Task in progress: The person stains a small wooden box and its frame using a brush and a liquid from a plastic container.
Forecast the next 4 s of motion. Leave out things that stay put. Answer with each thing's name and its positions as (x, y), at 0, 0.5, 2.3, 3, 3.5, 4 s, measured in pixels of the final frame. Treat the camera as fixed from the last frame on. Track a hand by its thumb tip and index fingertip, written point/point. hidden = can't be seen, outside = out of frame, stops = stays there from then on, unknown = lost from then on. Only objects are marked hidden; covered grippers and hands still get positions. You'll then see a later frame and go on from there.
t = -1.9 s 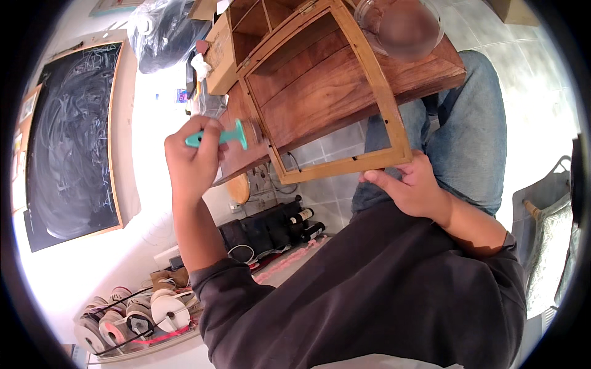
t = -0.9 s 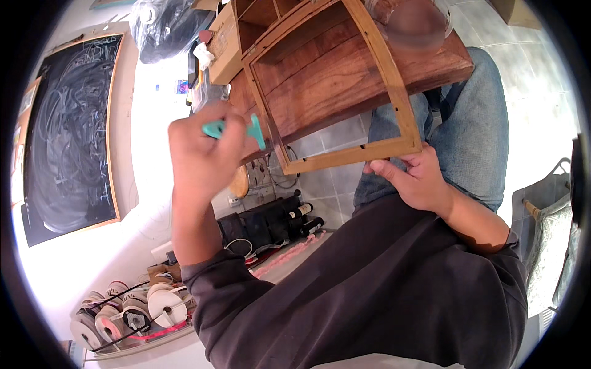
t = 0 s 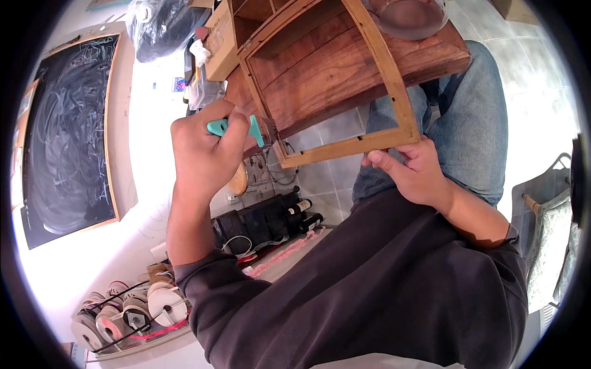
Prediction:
teal-handled paintbrush: (249, 129) (255, 148) (249, 167) (257, 172) (244, 179) (239, 187)
left hand: (239, 117)/(241, 129) (234, 129)/(239, 141) (237, 163)/(236, 168) (243, 171)/(241, 176) (223, 175)/(227, 183) (217, 191)/(228, 192)
right hand: (372, 156)/(369, 158) (372, 157)/(368, 160) (373, 153)/(370, 158) (374, 153)/(371, 157) (375, 153)/(372, 157) (385, 153)/(379, 146)

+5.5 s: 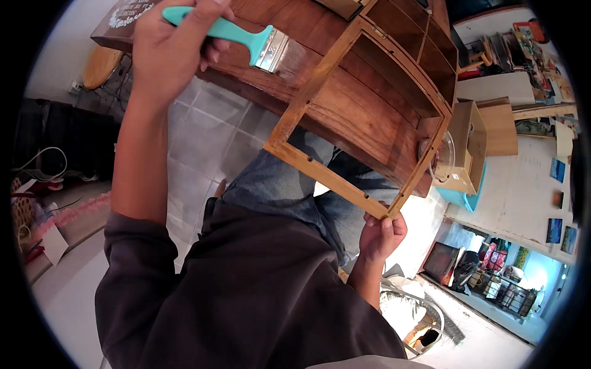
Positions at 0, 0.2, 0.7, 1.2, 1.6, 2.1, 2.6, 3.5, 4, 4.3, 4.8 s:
teal-handled paintbrush: (242, 38) (233, 98) (251, 92) (268, 62) (312, 33) (370, 48) (458, 99) (446, 170) (440, 184) outside outside
left hand: (222, 0)/(221, 26) (219, 27)/(214, 57) (247, 43)/(235, 64) (271, 8)/(260, 31) outside/(298, 9) (391, 31)/(368, 22) (483, 87)/(461, 80) (475, 152)/(453, 149) (472, 168)/(451, 156) outside outside
right hand: (387, 221)/(381, 211) (389, 220)/(381, 216) (388, 221)/(380, 217) (386, 220)/(380, 213) (385, 221)/(379, 213) (373, 221)/(370, 214) (361, 213)/(361, 209) (360, 211)/(357, 211) (352, 212)/(352, 209) (382, 219)/(389, 208) (438, 185)/(445, 177)

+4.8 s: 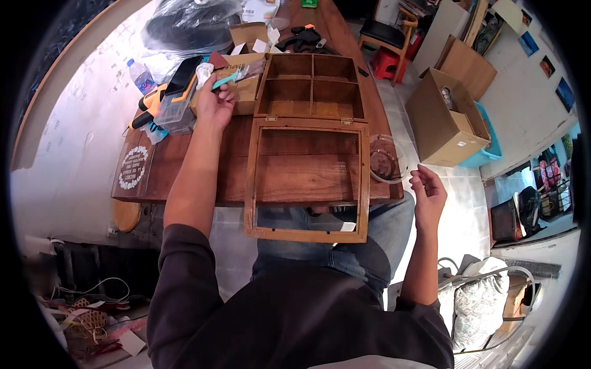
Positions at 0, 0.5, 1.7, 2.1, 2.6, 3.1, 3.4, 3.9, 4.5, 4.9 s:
teal-handled paintbrush: (231, 78) (237, 68) (391, 207) (370, 192) (350, 179) (333, 212) (348, 232) (360, 233) (361, 228) (363, 235)
clear plastic stain container: (388, 159) (390, 161) (423, 196) (416, 192) (414, 182) (388, 167) stops
left hand: (212, 74)/(217, 79) (217, 66)/(220, 70) (378, 218)/(387, 209) (354, 187)/(352, 180) (326, 167)/(333, 166) (317, 228)/(315, 215) (336, 246)/(338, 235) (351, 248)/(355, 238) (360, 236)/(358, 226) (364, 239)/(359, 229)
right hand: (413, 178)/(417, 166) (382, 185)/(415, 152) (391, 205)/(434, 181) (385, 208)/(425, 182) (388, 196)/(425, 173) (369, 180)/(401, 160) (376, 191)/(406, 175) (358, 205)/(364, 197) (354, 205)/(355, 198) (350, 206)/(349, 200)

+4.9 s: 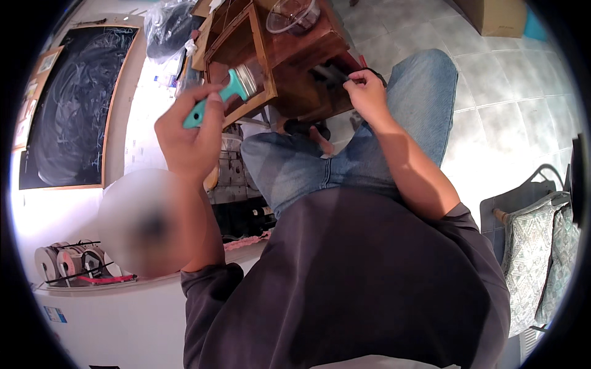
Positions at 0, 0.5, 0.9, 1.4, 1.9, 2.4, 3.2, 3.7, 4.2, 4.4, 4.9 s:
teal-handled paintbrush: (229, 89) (228, 82) (219, 72) (248, 94) (250, 112) (243, 112) (226, 105) (227, 101) (223, 89) (227, 96) (216, 82)
left hand: (217, 92)/(220, 86) (217, 96)/(219, 88) (207, 80)/(208, 73) (220, 111)/(229, 100) (223, 133)/(235, 122) (217, 134)/(228, 122) (205, 107)/(211, 104) (207, 102)/(214, 98) (204, 94)/(212, 91) (206, 97)/(215, 94) (199, 85)/(208, 83)

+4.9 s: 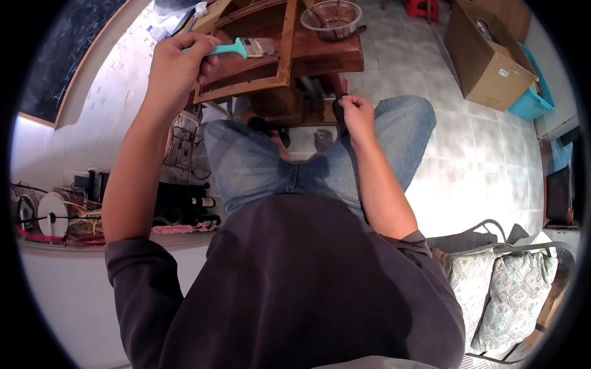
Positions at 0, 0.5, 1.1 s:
teal-handled paintbrush: (232, 48) (242, 65) (239, 65)
left hand: (214, 43)/(223, 45) (222, 57)/(227, 58) (218, 52)/(224, 54)

